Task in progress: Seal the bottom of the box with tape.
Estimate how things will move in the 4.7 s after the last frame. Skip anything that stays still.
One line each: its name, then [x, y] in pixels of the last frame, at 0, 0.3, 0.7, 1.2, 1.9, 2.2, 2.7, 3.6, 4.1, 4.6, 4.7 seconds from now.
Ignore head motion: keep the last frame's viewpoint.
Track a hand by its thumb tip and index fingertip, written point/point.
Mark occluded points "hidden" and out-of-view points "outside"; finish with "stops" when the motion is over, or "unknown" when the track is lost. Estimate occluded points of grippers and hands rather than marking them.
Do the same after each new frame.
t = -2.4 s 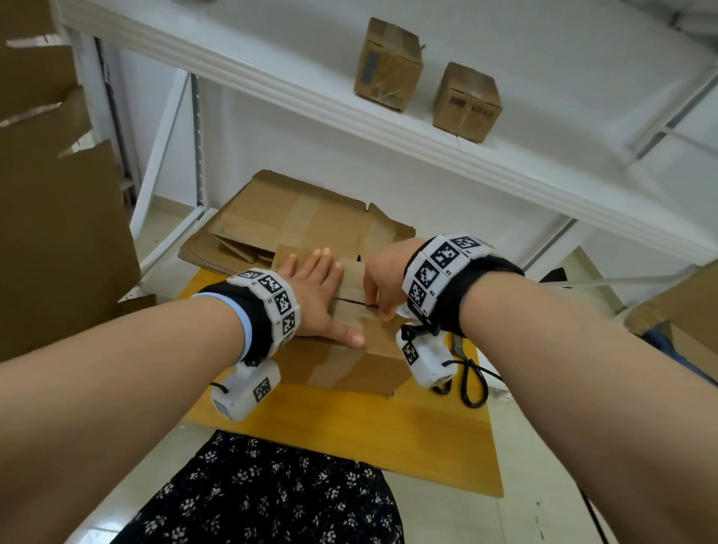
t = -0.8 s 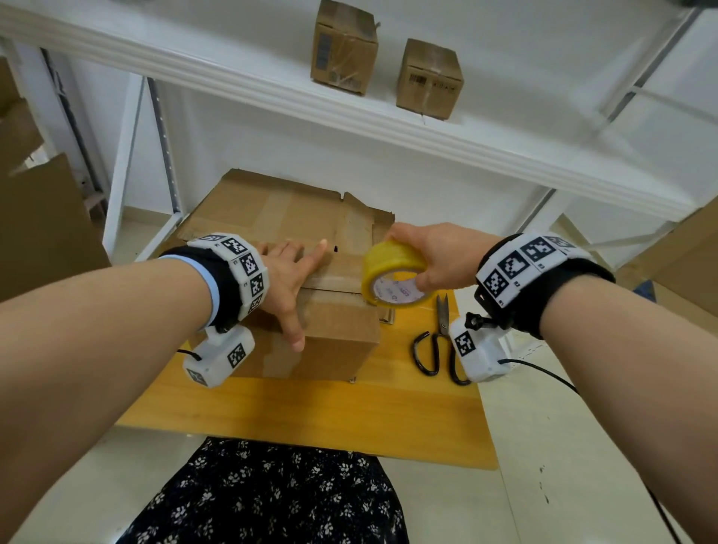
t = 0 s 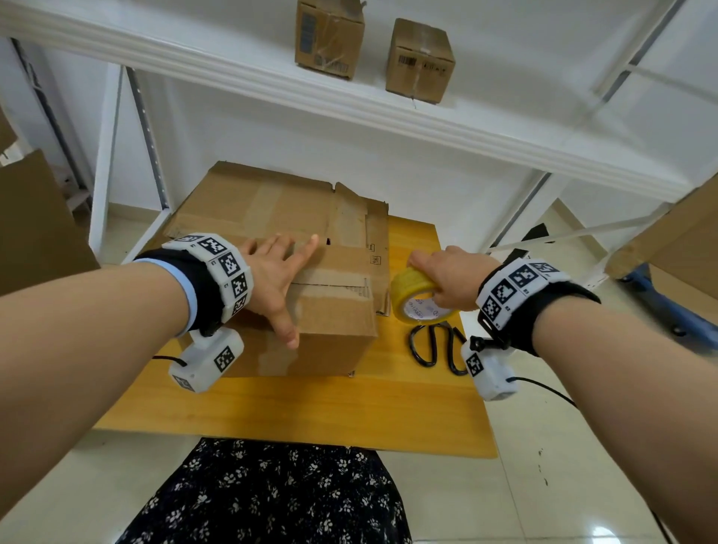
brown cardboard box: [301, 311] [299, 311] [301, 312] [300, 309] [293, 312] [293, 312] [329, 327] [324, 335] [326, 334] [330, 333] [332, 328]
yellowish roll of packing tape: [421, 298] [421, 307] [419, 307] [407, 328] [406, 328] [406, 327] [403, 329] [404, 328] [406, 329] [416, 333] [423, 324]
left hand: [296, 345]/[314, 233] [297, 344]/[313, 235] [297, 345]/[314, 236] [297, 347]/[315, 240] [325, 281]/[300, 239] [309, 266]/[307, 237] [389, 288]/[380, 238] [390, 350]/[387, 254] [366, 358]/[382, 264] [377, 358]/[396, 271] [384, 349]/[405, 258]
right hand: [434, 293]/[411, 264] [435, 302]/[411, 274] [432, 304]/[410, 275] [427, 322]/[401, 292] [426, 325]/[398, 292] [428, 326]/[399, 293] [424, 331]/[394, 293] [422, 327]/[393, 291] [425, 323]/[395, 291] [429, 330]/[400, 292] [439, 321]/[408, 286]

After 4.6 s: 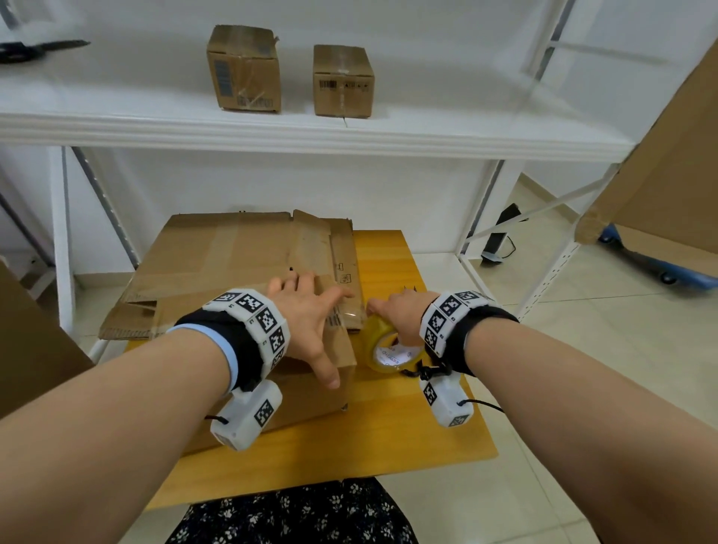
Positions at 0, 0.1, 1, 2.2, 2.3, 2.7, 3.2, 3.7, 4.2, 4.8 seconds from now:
brown cardboard box: [294, 370] [293, 365] [271, 366] [229, 400] [231, 401] [232, 400] [266, 382] [269, 383] [269, 382] [280, 385]
yellowish roll of packing tape: [392, 347] [395, 337] [351, 232] [261, 278] [267, 278] [284, 268] [284, 274] [279, 273] [312, 260] [325, 259]
left hand: [344, 386]/[353, 291] [348, 376]/[357, 277] [311, 330]/[278, 219] [228, 347]/[226, 276] [228, 347]/[224, 277] [219, 323]/[224, 277] [225, 301]/[231, 276] [265, 291]/[250, 246] [264, 288]/[250, 249] [317, 305]/[285, 248]
right hand: [402, 341]/[368, 309] [409, 331]/[373, 302] [379, 195]/[347, 178] [326, 283]/[317, 246] [334, 279]/[321, 241] [344, 258]/[322, 228] [336, 276]/[319, 230] [324, 296]/[314, 244] [355, 268]/[351, 237] [355, 264]/[353, 236]

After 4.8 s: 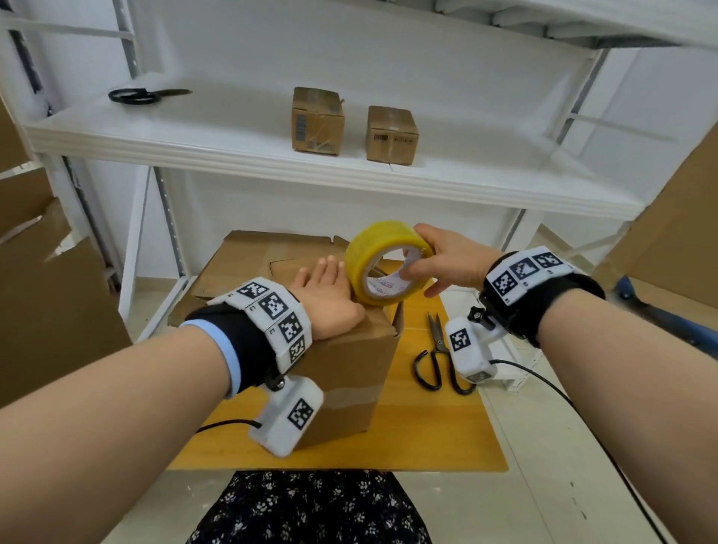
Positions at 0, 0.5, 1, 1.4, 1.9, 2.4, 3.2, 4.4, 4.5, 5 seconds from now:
brown cardboard box: [339, 359] [321, 357] [319, 353] [324, 357] [320, 355] [318, 349] [289, 299] stops
yellowish roll of packing tape: [387, 264] [360, 263] [378, 266] [379, 266] [357, 259] [367, 259] [374, 256] stops
black-handled scissors: [440, 354] [440, 354] [440, 354] [440, 354] [440, 354] [440, 354] [440, 354] [451, 360] [453, 358] [458, 260]
left hand: [368, 304]/[344, 259] [352, 351]/[329, 264] [349, 352]/[325, 256] [368, 345]/[338, 265] [361, 326]/[317, 262] [362, 322]/[312, 255] [491, 261]/[481, 261] [455, 270]/[456, 273] [455, 268]/[456, 273] [328, 195]/[333, 183]
right hand: [400, 275]/[400, 254] [372, 286]/[372, 263] [394, 280]/[396, 266] [393, 280]/[391, 262] [373, 270]/[374, 245] [382, 283]/[385, 234] [454, 339]/[455, 331] [443, 371]/[455, 379] [450, 371]/[459, 379] [434, 277]/[438, 282]

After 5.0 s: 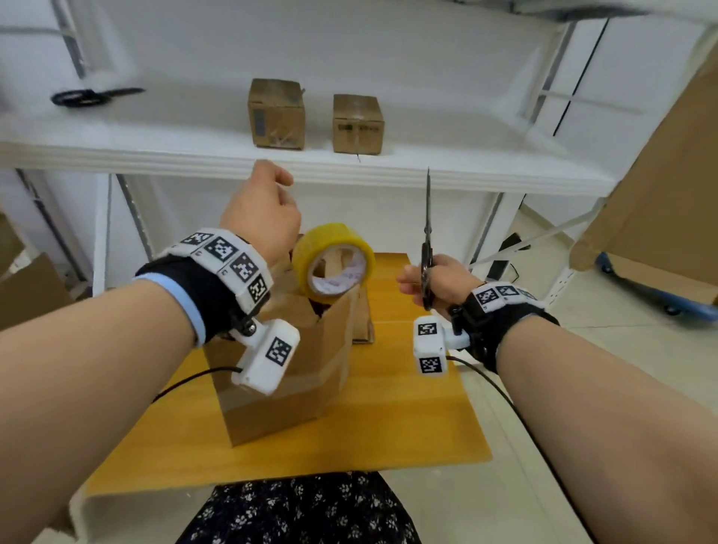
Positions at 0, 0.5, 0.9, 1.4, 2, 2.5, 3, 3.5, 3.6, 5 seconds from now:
brown cardboard box: [301, 357] [276, 346] [279, 347] [282, 346] [311, 372] stops
yellowish roll of packing tape: [333, 264] [324, 261] [318, 252] [326, 236] [335, 239] [326, 226] [333, 222] [344, 218] [343, 216] [346, 203]
black-handled scissors: [427, 252] [361, 231] [350, 206] [350, 185] [361, 187] [384, 307] [415, 319] [401, 312] [398, 312] [395, 297]
left hand: [284, 195]/[289, 182] [267, 275]/[266, 240] [269, 275]/[267, 246] [277, 267]/[268, 239] [338, 238]/[325, 232] [315, 222]/[309, 227] [333, 220]/[325, 232] [341, 216]/[335, 225] [340, 215]/[333, 223] [342, 208]/[321, 209]
right hand: [406, 271]/[410, 276] [339, 264]/[369, 253] [346, 235]/[368, 227] [361, 218]/[372, 205] [348, 227]/[383, 208] [382, 312]/[395, 301] [407, 315]/[425, 321] [371, 296]/[413, 315] [370, 293]/[412, 313] [369, 280]/[425, 301]

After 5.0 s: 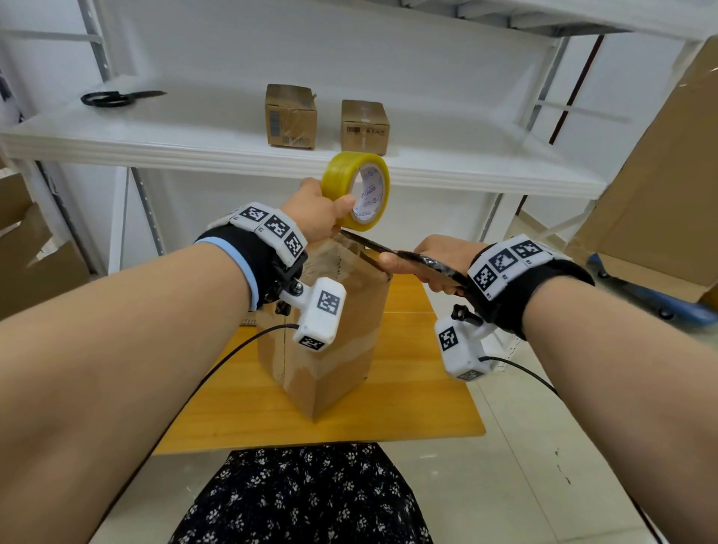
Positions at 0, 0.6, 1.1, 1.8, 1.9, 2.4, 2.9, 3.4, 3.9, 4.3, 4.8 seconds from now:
brown cardboard box: [334, 337] [334, 337] [367, 311] [359, 321] [356, 323] [323, 333] stops
yellowish roll of packing tape: [357, 191] [359, 180] [382, 176] [384, 180] [377, 183] [391, 174] [394, 190] [376, 172] [360, 165] [358, 152] [385, 162]
black-handled scissors: [402, 256] [409, 266] [445, 264] [431, 261] [430, 263] [437, 296] [407, 350] [408, 366] stops
left hand: [352, 197]/[333, 199] [351, 188]/[333, 190] [369, 185]/[360, 190] [366, 187]/[368, 197] [360, 189]/[361, 201] [369, 184]/[381, 198] [375, 195]/[377, 204] [357, 180]/[364, 190] [336, 172]/[347, 185] [329, 159]/[345, 169] [354, 166]/[368, 193]
right hand: [377, 258]/[426, 278] [387, 274]/[441, 281] [419, 265]/[454, 290] [409, 257]/[429, 284] [410, 259]/[437, 279] [425, 306]/[446, 317] [418, 363]/[425, 357] [389, 188]/[400, 180] [377, 194]/[378, 196] [379, 171]/[380, 186] [415, 162]/[397, 183]

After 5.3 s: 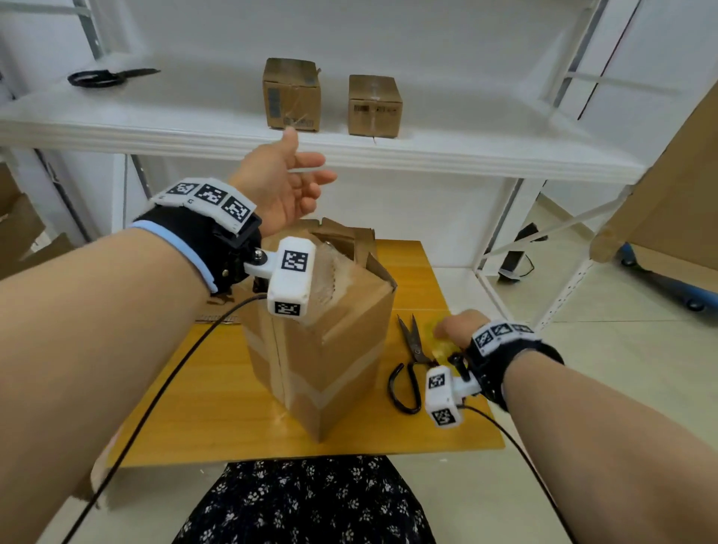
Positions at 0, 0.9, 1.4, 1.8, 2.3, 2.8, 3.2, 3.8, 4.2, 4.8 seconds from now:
yellowish roll of packing tape: [447, 342] [436, 361] stops
left hand: [288, 132]/[321, 165] [316, 299]/[318, 219] [322, 305]/[317, 226] [323, 287]/[301, 207] [322, 291]/[286, 220] [324, 294]/[295, 224] [327, 315]/[285, 238] [286, 272]/[281, 264] [287, 265]/[280, 259] [242, 248]/[254, 289]
right hand: [435, 334]/[446, 332] [327, 256]/[330, 256] [338, 254]/[337, 259] [333, 259]/[340, 259] [311, 276]/[339, 242] [317, 259]/[348, 283] [313, 287]/[339, 280] [283, 312]/[287, 314] [357, 266]/[357, 267] [295, 312]/[312, 277]

